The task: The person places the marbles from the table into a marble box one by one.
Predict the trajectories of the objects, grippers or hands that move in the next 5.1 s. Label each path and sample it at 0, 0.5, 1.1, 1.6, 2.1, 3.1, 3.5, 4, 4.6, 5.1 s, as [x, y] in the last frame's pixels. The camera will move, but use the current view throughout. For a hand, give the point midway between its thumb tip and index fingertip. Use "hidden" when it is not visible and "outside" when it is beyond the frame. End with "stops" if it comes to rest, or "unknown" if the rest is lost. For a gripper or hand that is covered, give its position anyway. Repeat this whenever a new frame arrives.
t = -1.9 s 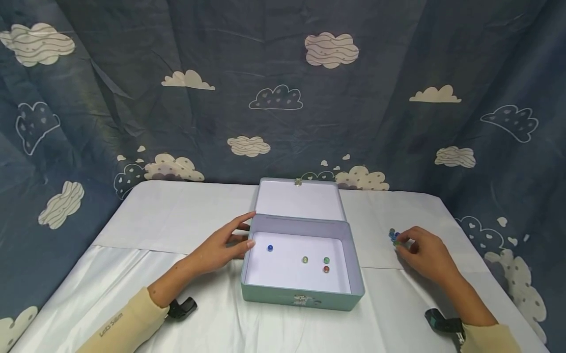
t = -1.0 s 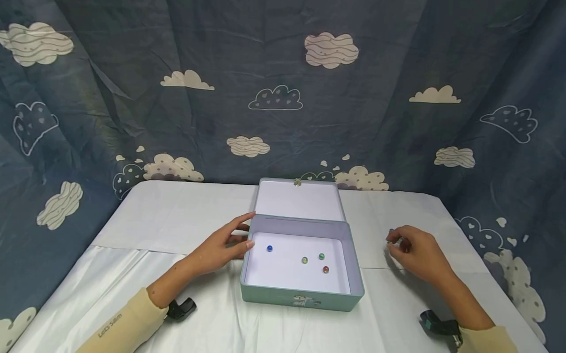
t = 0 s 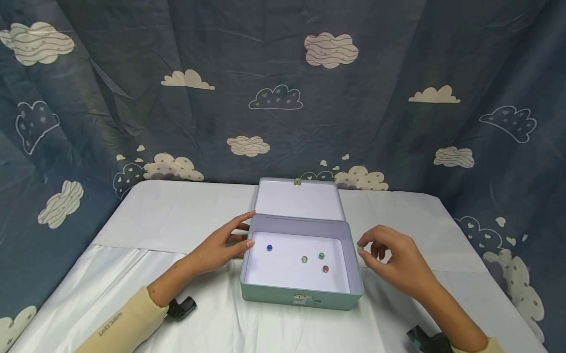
green glass marble: [360, 249] [343, 254] [333, 257] [323, 260] [312, 262] stops
blue glass marble: hidden [402, 238] [402, 238] [402, 238] [402, 238] [402, 238] [402, 237] [403, 239] [401, 236] [391, 233]
right hand: [366, 248] [349, 255] [339, 258] [346, 250] [384, 226] [410, 235] [409, 237] [410, 239] [408, 236] [399, 232]

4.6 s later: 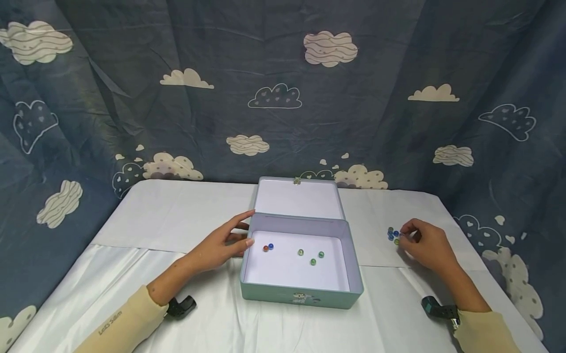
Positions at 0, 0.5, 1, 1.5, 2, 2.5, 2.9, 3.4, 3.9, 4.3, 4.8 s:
blue glass marble: [401, 234] [391, 232] [381, 231] [368, 235] [354, 241] [339, 239] [335, 239] [328, 250] stops
right hand: [407, 235] [399, 231] [387, 231] [374, 236] [361, 241] [346, 239] [341, 242] [343, 237] [366, 227] [382, 223] [402, 223]

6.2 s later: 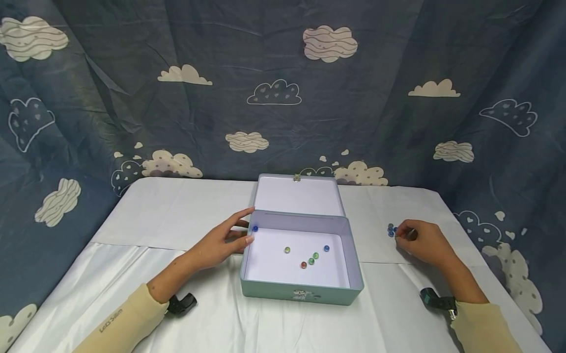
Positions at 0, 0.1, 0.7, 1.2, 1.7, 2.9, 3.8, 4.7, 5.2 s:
yellow-green glass marble: [397, 237] [396, 236] [393, 230] [380, 227] [364, 229] [339, 234] [308, 253] stops
right hand: [403, 237] [403, 237] [399, 230] [387, 227] [373, 229] [347, 234] [383, 216] [406, 225] [403, 230]

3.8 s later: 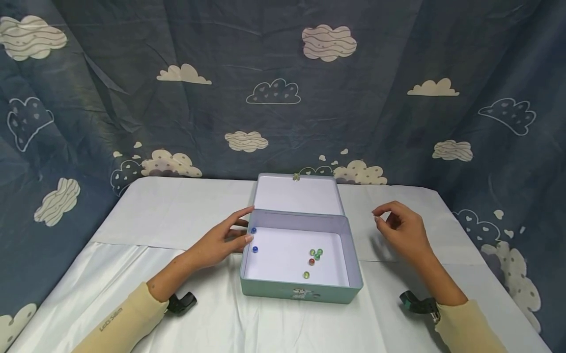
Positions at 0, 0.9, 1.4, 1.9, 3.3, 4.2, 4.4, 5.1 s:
blue glass marble: [395, 228] [395, 228] [395, 230] [391, 226] [349, 229] [325, 256] stops
right hand: [382, 215] [405, 223] [402, 229] [400, 225] [358, 228] [339, 240] [344, 234] [379, 218]

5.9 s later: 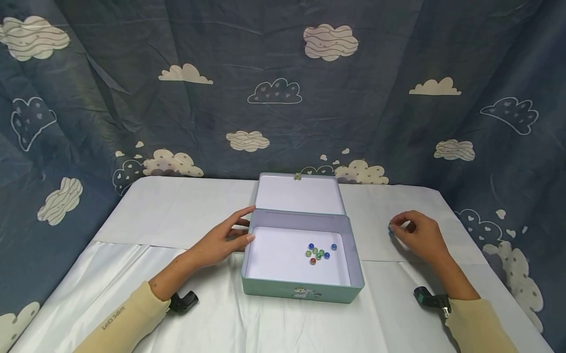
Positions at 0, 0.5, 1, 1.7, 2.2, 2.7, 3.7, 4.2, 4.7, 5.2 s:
blue glass marble: [391, 231] [391, 231] [391, 231] [382, 226] [371, 226] [357, 232] [299, 248] stops
right hand: [400, 224] [398, 230] [399, 232] [388, 226] [377, 226] [365, 232] [348, 242] [370, 221] [393, 220] [396, 226]

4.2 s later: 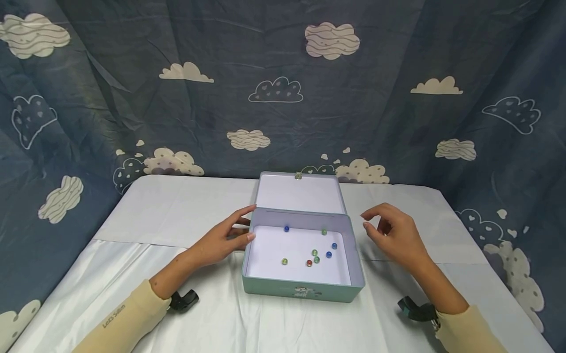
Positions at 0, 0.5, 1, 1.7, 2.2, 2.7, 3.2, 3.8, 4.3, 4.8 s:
blue glass marble: [391, 227] [391, 227] [391, 227] [390, 230] [387, 224] [375, 223] [360, 228] [340, 235] [331, 249] [331, 249]
right hand: [371, 220] [394, 219] [396, 226] [396, 230] [392, 224] [380, 222] [366, 228] [348, 236] [349, 232] [372, 218]

